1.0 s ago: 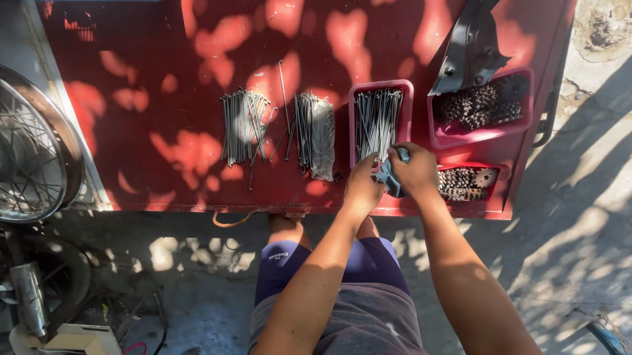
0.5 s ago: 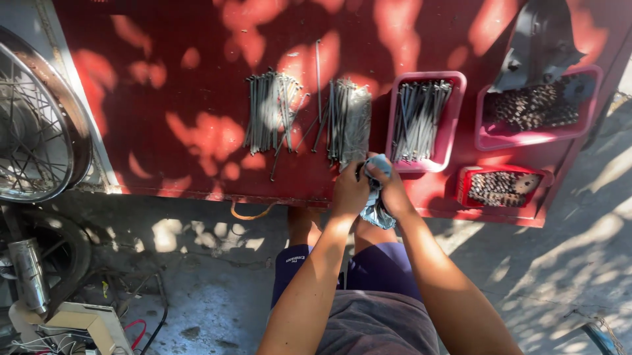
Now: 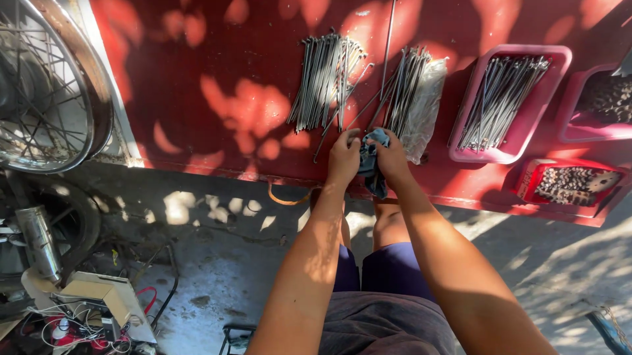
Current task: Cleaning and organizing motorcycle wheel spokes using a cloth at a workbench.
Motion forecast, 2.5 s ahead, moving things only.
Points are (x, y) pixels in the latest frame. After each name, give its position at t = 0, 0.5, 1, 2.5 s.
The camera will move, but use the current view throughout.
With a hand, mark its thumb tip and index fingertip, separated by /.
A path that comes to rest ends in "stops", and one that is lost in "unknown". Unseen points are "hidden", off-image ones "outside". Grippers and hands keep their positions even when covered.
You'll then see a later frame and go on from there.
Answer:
blue-grey cloth: (372, 161) (373, 173) (395, 187) (427, 171)
left hand: (355, 140)/(358, 129) (360, 148)/(364, 146) (392, 158)/(397, 155) (428, 154)/(413, 152)
right hand: (368, 140)/(374, 129) (369, 151)/(372, 149) (395, 161)/(395, 161) (435, 149)/(427, 153)

